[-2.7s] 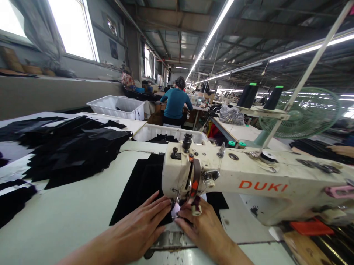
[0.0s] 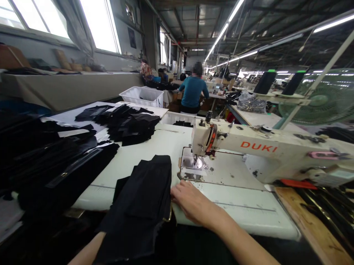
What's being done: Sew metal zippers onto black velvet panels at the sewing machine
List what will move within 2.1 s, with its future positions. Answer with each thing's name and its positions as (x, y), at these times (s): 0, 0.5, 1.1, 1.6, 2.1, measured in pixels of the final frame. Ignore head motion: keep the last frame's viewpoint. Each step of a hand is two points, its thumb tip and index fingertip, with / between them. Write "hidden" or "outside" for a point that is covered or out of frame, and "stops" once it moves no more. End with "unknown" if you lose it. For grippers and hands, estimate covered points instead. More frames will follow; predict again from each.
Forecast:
black velvet panel assembly with gold zipper: (143, 206) (146, 202) (158, 222) outside (187, 261)
right hand: (177, 201)/(174, 206) (180, 216)/(178, 223) (178, 217)/(185, 219) (202, 239)/(193, 245) (218, 256)/(217, 228)

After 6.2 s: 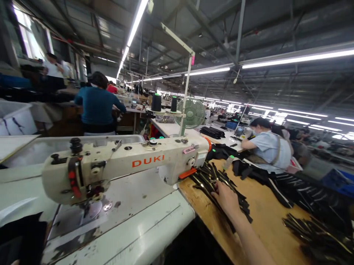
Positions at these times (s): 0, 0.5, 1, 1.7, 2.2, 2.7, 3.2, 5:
black velvet panel with leather trim, ring and white strip: (19, 241) (19, 241) (19, 241) outside outside outside (1, 231) outside
gold metal zipper on black tape: (215, 193) (201, 198) (99, 240) (86, 249) (86, 251) (85, 250) (84, 250) hidden
right hand: (215, 192)/(217, 189) (198, 191)/(201, 198) (108, 247)/(103, 240) (93, 237)/(77, 239) (90, 242)/(78, 244) (90, 241)/(80, 237) (89, 240)/(78, 239) unknown

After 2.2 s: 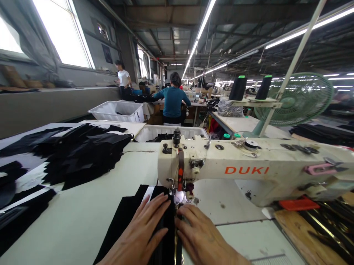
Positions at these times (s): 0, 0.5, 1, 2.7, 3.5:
black velvet panel with leather trim, ring and white strip: (136, 228) (141, 221) (144, 220) (121, 218) (138, 197)
gold metal zipper on black tape: (177, 239) (177, 238) (177, 238) hidden (177, 222)
left hand: (164, 226)/(171, 201) (165, 241)/(171, 214) (163, 237)/(175, 211) (169, 224)/(174, 217) (165, 226)/(176, 205)

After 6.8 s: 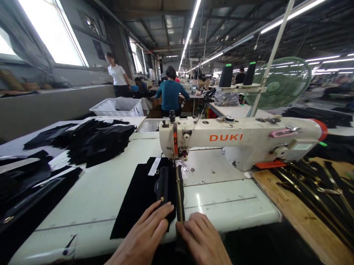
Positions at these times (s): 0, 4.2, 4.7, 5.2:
black velvet panel with leather trim, ring and white strip: (147, 197) (149, 185) (151, 181) (151, 171)
gold metal zipper on black tape: (180, 202) (178, 190) (178, 184) (177, 178)
left hand: (155, 229)/(172, 225) (174, 205)/(183, 204) (169, 208)/(177, 191) (171, 191)/(181, 185)

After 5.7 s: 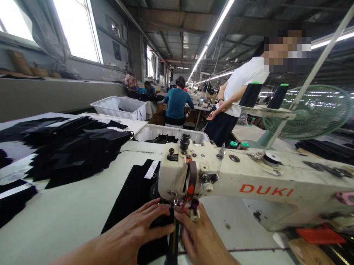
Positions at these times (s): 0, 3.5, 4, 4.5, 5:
black velvet panel with leather trim, ring and white strip: (139, 202) hidden hidden hidden (222, 264)
gold metal zipper on black tape: (174, 228) hidden hidden hidden outside
plain black velvet panel: hidden (75, 156) (78, 157) (37, 151) (117, 242)
left hand: outside/(178, 225) (103, 145)/(102, 141) (104, 141)/(101, 138) (28, 103)/(45, 106) (137, 184)/(132, 190)

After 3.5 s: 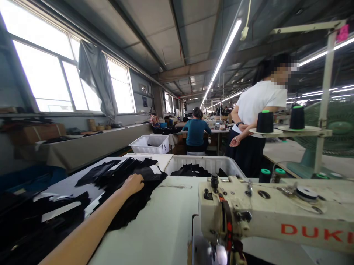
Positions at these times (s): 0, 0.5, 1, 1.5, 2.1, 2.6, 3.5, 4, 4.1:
plain black velvet panel: (128, 195) (130, 196) (122, 196) outside outside outside outside stops
left hand: (146, 183)/(144, 179) (146, 179)/(144, 177) (122, 166)/(126, 164) (178, 222)/(174, 228) outside outside outside outside outside

